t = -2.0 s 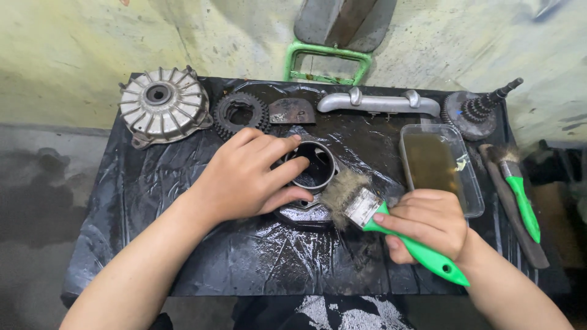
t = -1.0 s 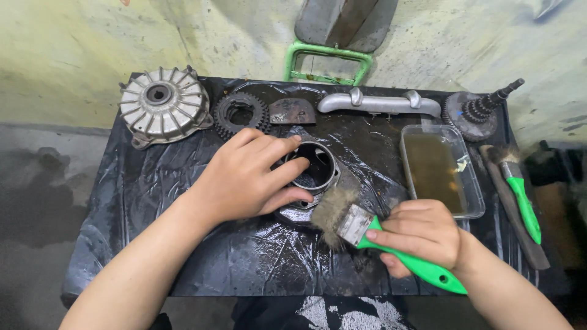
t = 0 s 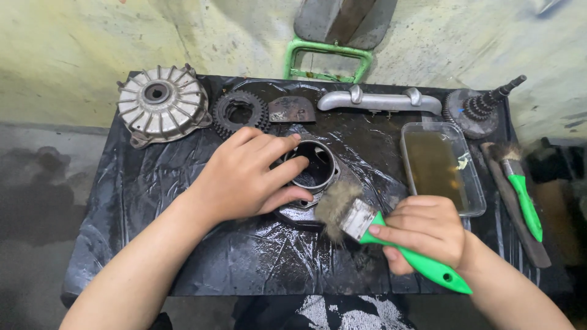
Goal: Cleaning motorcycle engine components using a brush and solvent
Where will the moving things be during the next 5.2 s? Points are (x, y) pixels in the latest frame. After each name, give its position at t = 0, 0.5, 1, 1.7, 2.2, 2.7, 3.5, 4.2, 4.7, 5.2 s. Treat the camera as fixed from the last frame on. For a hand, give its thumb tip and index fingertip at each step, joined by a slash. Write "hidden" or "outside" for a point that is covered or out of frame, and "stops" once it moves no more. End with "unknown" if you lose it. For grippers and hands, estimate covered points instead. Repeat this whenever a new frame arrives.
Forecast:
right hand: (386, 245)/(372, 229) (388, 240)/(374, 222) (389, 240)/(376, 221) (392, 257)/(371, 238) (392, 249)/(374, 232) (391, 246)/(374, 228) (393, 255)/(373, 237) (391, 238)/(376, 222) (390, 248)/(374, 231) (396, 253)/(376, 236)

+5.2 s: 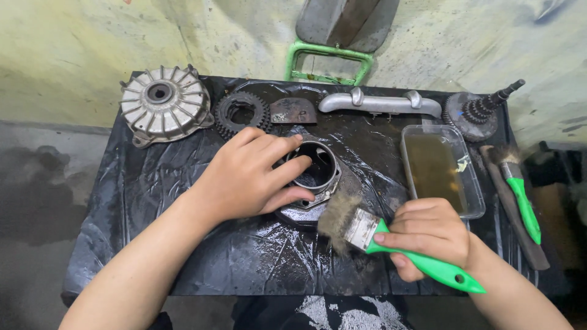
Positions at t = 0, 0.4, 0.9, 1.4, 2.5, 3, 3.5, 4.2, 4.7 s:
wide green-handled paintbrush: (394, 244) (394, 240) (400, 231) (404, 214) (401, 213) (395, 219) (398, 215) (382, 242) (383, 241)
right hand: (396, 254)/(376, 237) (393, 248)/(379, 231) (394, 239)/(383, 223) (400, 218)/(390, 204) (398, 215)/(388, 203) (394, 226)/(380, 210) (393, 223)/(383, 205) (383, 254)/(368, 233) (383, 253)/(369, 233)

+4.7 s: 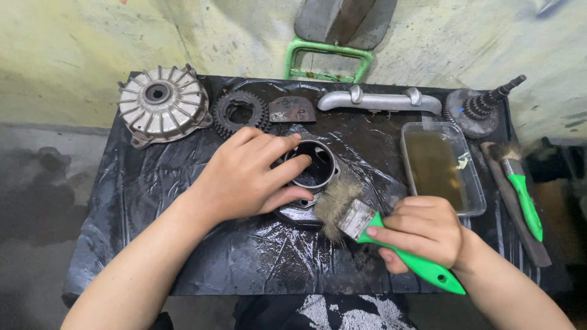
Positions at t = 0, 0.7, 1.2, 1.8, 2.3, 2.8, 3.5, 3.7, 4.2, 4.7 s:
wide green-handled paintbrush: (382, 238) (370, 247) (331, 252) (225, 151) (225, 142) (247, 158) (248, 162) (246, 154) (252, 171) (246, 159)
finned metal engine cylinder block: (312, 181) (311, 176) (311, 176) (311, 177) (326, 162) (335, 158) stops
left hand: (314, 198)/(303, 160) (360, 297)/(384, 270) (346, 264)/(341, 257) (227, 139)/(233, 138) (233, 126)/(217, 133) (269, 149)/(247, 157) (267, 155)/(249, 159) (258, 143)/(238, 153) (267, 163)/(250, 167) (259, 151)/(243, 156)
right hand: (382, 250)/(369, 230) (374, 255)/(354, 230) (346, 221)/(342, 199) (312, 188)/(296, 137) (314, 164)/(334, 115) (320, 151)/(359, 118) (355, 174)/(367, 123) (348, 193)/(360, 135) stops

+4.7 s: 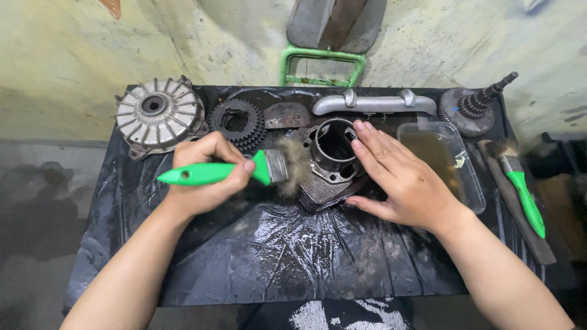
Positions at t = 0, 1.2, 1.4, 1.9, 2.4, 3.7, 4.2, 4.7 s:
wide green-handled paintbrush: (238, 171) (250, 182) (255, 184) (239, 173) (250, 185) (255, 194) (258, 197) (242, 169)
left hand: (250, 162)/(235, 168) (262, 172)/(240, 183) (269, 179)/(250, 186) (250, 163)/(229, 172) (265, 182)/(246, 184) (269, 186)/(251, 194) (272, 192)/(253, 196) (256, 166)/(258, 163)
right hand: (345, 202)/(352, 143) (354, 192)/(353, 147) (350, 188)/(353, 152) (349, 204)/(347, 157) stops

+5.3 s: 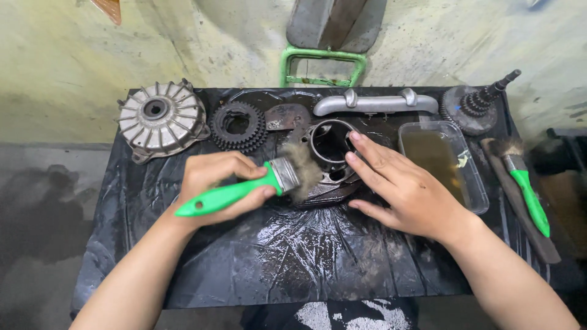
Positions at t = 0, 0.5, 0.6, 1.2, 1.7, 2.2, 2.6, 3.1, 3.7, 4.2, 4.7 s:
wide green-handled paintbrush: (253, 186) (261, 197) (252, 185) (262, 197) (268, 207) (265, 203) (268, 205) (261, 199) (259, 194) (267, 207) (278, 217)
left hand: (272, 191)/(258, 182) (281, 202)/(267, 192) (273, 188)/(259, 179) (282, 199)/(263, 193) (286, 210)/(268, 203) (283, 203)/(262, 202) (284, 205)/(264, 202) (278, 196)/(256, 198) (276, 189)/(251, 194) (282, 202)/(255, 207) (294, 220)/(270, 215)

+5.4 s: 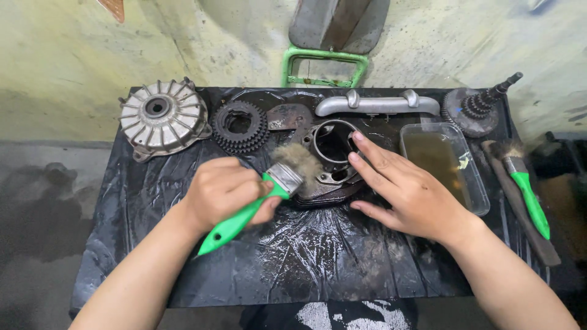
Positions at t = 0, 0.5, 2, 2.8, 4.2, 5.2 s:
wide green-handled paintbrush: (262, 194) (261, 195) (270, 206) (258, 190) (262, 195) (264, 196)
left hand: (278, 194)/(254, 196) (276, 191)/(247, 197) (287, 204)/(260, 208) (272, 184)/(251, 188) (278, 189)/(257, 194) (278, 191)/(255, 196)

